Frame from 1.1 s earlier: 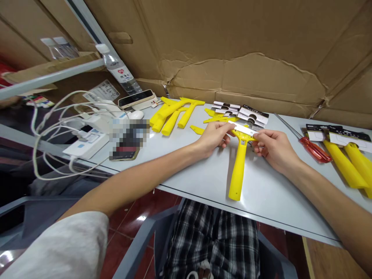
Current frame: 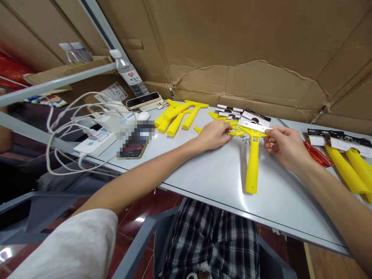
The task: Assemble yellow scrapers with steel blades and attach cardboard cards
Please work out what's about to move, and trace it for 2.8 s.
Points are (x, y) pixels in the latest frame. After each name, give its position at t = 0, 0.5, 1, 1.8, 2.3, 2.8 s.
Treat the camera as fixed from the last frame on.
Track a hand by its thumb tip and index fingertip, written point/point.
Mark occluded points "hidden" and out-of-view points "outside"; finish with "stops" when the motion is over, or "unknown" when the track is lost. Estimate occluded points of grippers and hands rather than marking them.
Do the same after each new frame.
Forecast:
steel scraper blade: (253, 126) (252, 128) (249, 130) (251, 130) (250, 129) (247, 130)
flat yellow clamp plate: (234, 133) (232, 125) (227, 130) (227, 144) (226, 141) (224, 142)
left hand: (231, 135)/(232, 132) (224, 124)/(231, 124) (230, 118)/(233, 113) (217, 146)/(225, 141) (222, 144)/(223, 140) (216, 145)/(218, 143)

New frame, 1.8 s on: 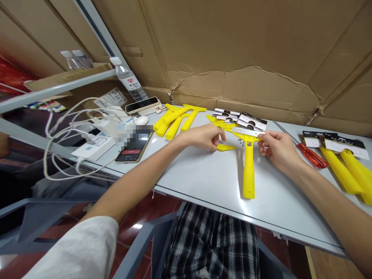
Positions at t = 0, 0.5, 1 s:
left hand: (215, 149)/(223, 144) (220, 147)/(220, 143) (214, 148)/(215, 146)

